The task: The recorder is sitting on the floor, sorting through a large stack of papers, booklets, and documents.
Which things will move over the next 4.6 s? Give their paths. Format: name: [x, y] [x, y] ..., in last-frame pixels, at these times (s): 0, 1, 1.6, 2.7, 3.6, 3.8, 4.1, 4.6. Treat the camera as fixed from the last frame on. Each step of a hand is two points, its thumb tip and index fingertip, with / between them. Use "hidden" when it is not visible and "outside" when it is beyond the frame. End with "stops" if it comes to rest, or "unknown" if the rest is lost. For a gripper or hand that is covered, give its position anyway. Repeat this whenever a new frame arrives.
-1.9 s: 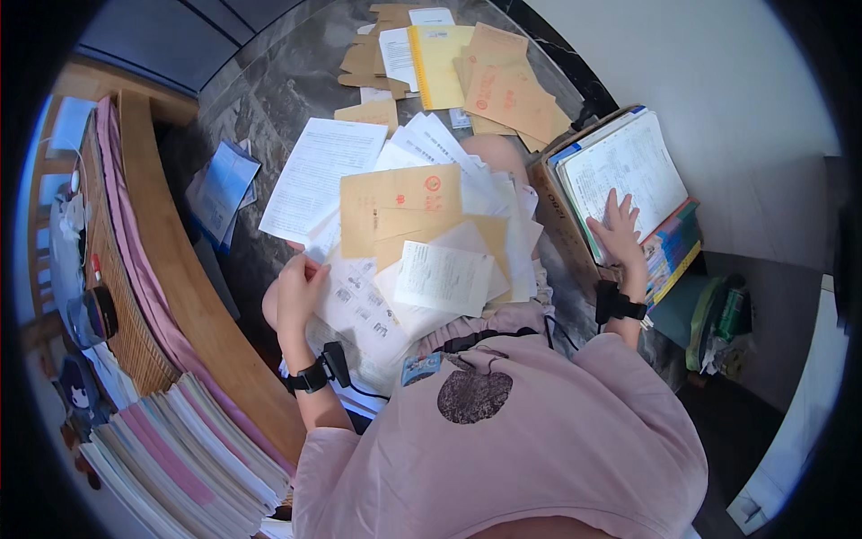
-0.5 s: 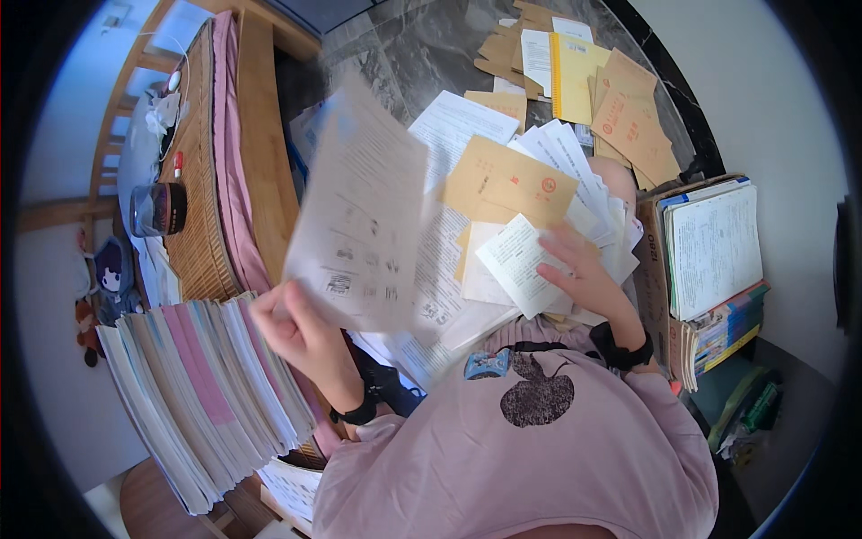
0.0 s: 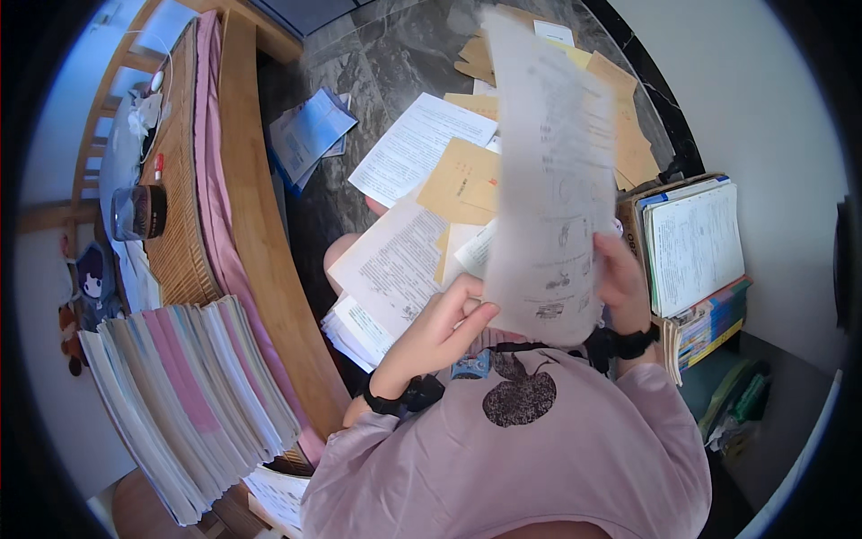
worksheet with rows of small pictures: [550, 182] [696, 240] [721, 255] hidden hidden hidden hidden hidden
printed sheet with dense text: [396, 263] [380, 239] [662, 159] [697, 243] stops
picture worksheet with portrait and circles: hidden [448, 309] [448, 309] [430, 294] [389, 276] [370, 277] [411, 234] [543, 192]
left hand: [489, 310]/[486, 301] [332, 262]/[326, 261] [432, 266]/[424, 243] [385, 260]/[375, 261] [332, 270]/[322, 282] [290, 296]/[282, 304] [369, 322]/[363, 299] [432, 249]/[436, 225]
right hand: [599, 234]/[572, 216] [672, 259]/[696, 248] [670, 220]/[677, 210] [695, 275]/[715, 273] [526, 272]/[524, 239] [468, 294]/[458, 293] [475, 228]/[459, 226] [621, 200]/[610, 191]

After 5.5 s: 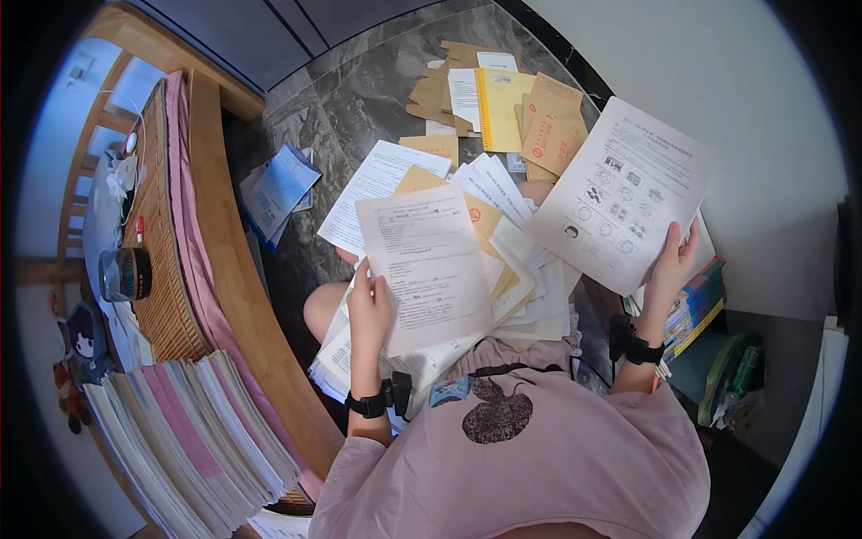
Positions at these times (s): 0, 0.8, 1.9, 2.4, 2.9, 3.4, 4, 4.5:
picture worksheet with portrait and circles: [622, 195] [574, 208] hidden hidden hidden hidden hidden hidden
printed question sheet with handwritten answers: [424, 269] [504, 251] [652, 237] [654, 238] [655, 244] [655, 244] hidden hidden
white math test papers: [428, 367] [428, 367] [411, 338] [395, 340] [353, 325] [467, 223] [661, 240] hidden
small white printed slip: [450, 286] [450, 286] [450, 286] [450, 286] [450, 286] [429, 256] [411, 229] [412, 223]
left hand: [377, 275]/[372, 259] [432, 268]/[426, 261] [364, 306]/[347, 293] [346, 300]/[341, 304] [280, 373]/[276, 379] [413, 345]/[404, 345] [393, 264]/[379, 243] [423, 292]/[400, 239]
right hand: [674, 223]/[686, 211] [580, 238]/[572, 218] [636, 261]/[661, 237] [624, 263]/[641, 239] [489, 281]/[479, 265] [537, 221]/[521, 211] [677, 272]/[706, 267] unknown

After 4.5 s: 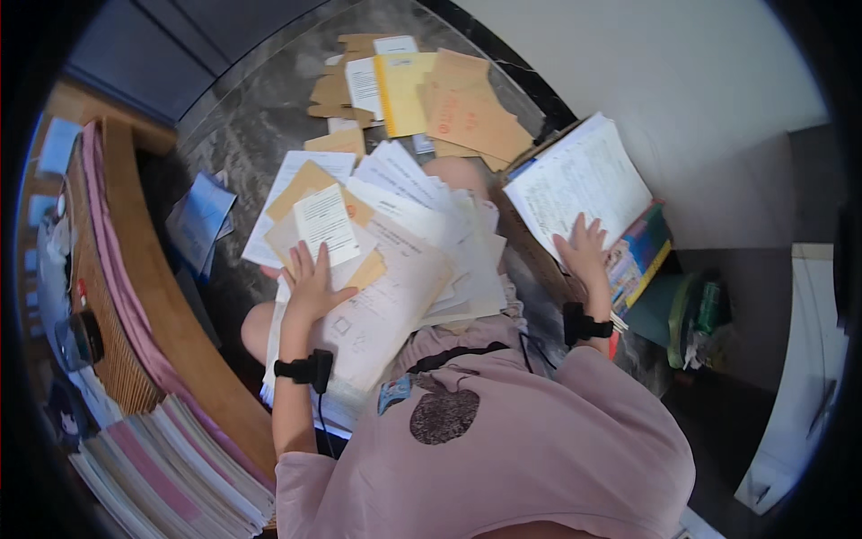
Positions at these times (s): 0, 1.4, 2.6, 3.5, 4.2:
folded pale exam sheet: [290, 243] [361, 266] [359, 276] [350, 271] [356, 258]
small white printed slip: [326, 226] hidden [365, 311] hidden hidden
left hand: [353, 293]/[320, 245] [333, 308]/[333, 305] [327, 299]/[307, 281] [286, 314]/[295, 317] [319, 318]/[288, 310]

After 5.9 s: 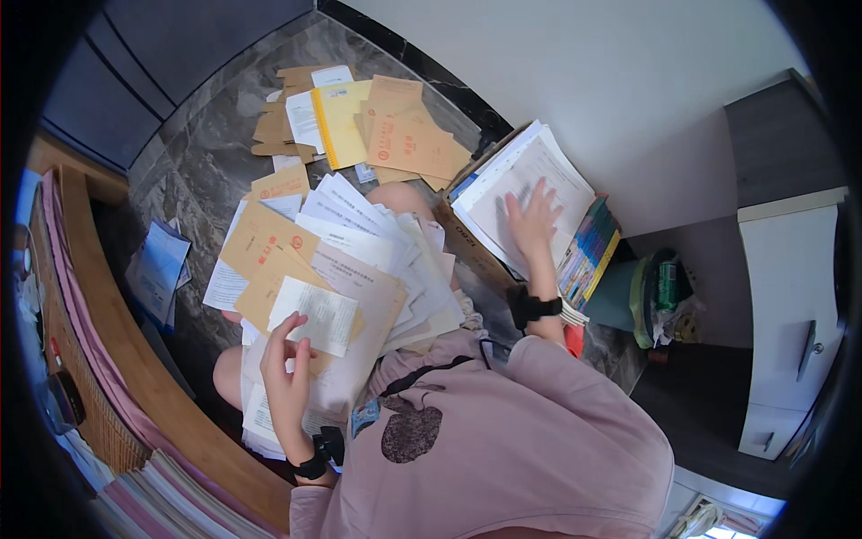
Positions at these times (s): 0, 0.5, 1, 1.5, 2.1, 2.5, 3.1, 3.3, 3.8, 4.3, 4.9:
exam sheet with geometry diagrams: [358, 323] [358, 323] [358, 323] [358, 323] [352, 328] [349, 334] [465, 184] [538, 193] [520, 197] [516, 196] [529, 201]
small white printed slip: [312, 315] [312, 316] [312, 316] [310, 316] [298, 270] stops
left hand: [305, 342]/[293, 318] [310, 352]/[306, 331] [314, 349]/[308, 328] [314, 346]/[307, 327] [332, 370]/[294, 331] [321, 359]/[288, 331] [301, 356]/[261, 336] [284, 356]/[252, 340] [259, 359]/[251, 358] [255, 355]/[250, 358] [266, 349]/[248, 331]
right hand: [513, 201]/[546, 182] [487, 190]/[518, 180] [481, 176]/[505, 160] [490, 167]/[517, 154] [379, 271]/[379, 255] [376, 274]/[385, 267] [574, 162]/[572, 152] [608, 182]/[618, 173] [484, 240]/[515, 200] [474, 240]/[485, 197] [529, 251]/[528, 234]

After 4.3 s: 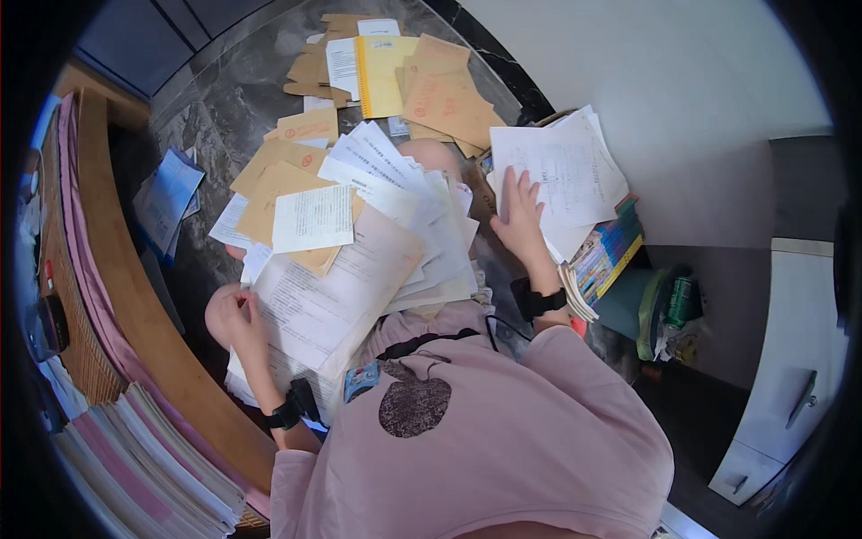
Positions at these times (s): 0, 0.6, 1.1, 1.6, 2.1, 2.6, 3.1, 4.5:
exam sheet with geometry diagrams: [552, 177] [562, 186] [570, 185] [571, 179] [568, 186] [556, 184] [556, 187] [560, 194]
left hand: [252, 296]/[246, 298] [265, 290]/[250, 269] [503, 219]/[531, 164] [508, 210]/[538, 158] [507, 214]/[544, 169] [497, 209]/[519, 165] [504, 209]/[519, 161] [497, 199]/[506, 154]
right hand: [499, 214]/[517, 173] [551, 236]/[553, 219] [569, 233]/[580, 218] [579, 251]/[586, 235] [611, 159]/[610, 156] [603, 153]/[600, 149] [597, 148]/[599, 149] [566, 122]/[584, 111]

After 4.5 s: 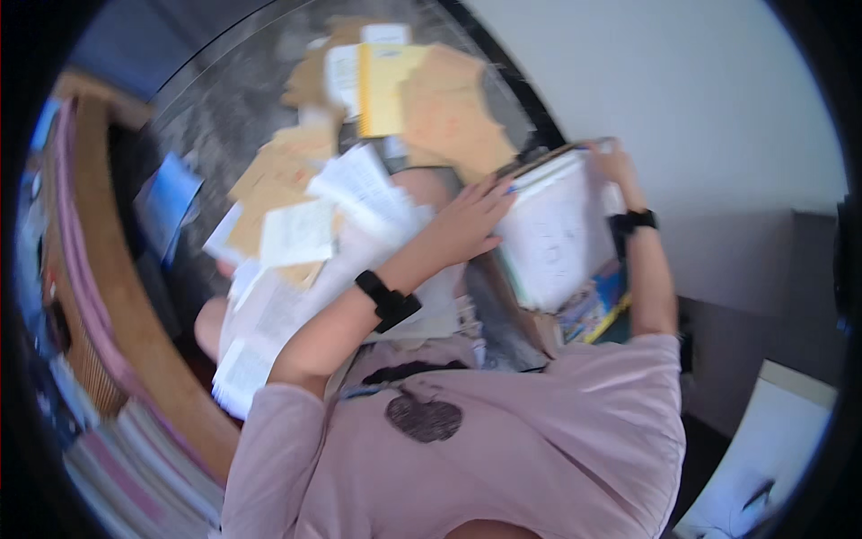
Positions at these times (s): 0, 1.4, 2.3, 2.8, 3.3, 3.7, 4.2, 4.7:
exam sheet with geometry diagrams: [559, 232] [515, 268] stops
printed sheet with bold question lines: [317, 296] [298, 333] [301, 303] [293, 304] [278, 307] [275, 296] [307, 294] [299, 290]
left hand: [488, 239]/[501, 193] [287, 348]/[295, 341] [338, 348]/[333, 308] [313, 313]/[271, 284] [271, 306]/[273, 293] [262, 302]/[264, 289] [293, 308]/[292, 299] [279, 303]/[280, 292]
right hand: [575, 148]/[596, 136] [576, 350]/[572, 316] [351, 322]/[348, 317] [383, 288]/[380, 297] [378, 299]/[372, 275] [382, 289]/[383, 292] [395, 268]/[397, 268] [397, 269]/[405, 265]

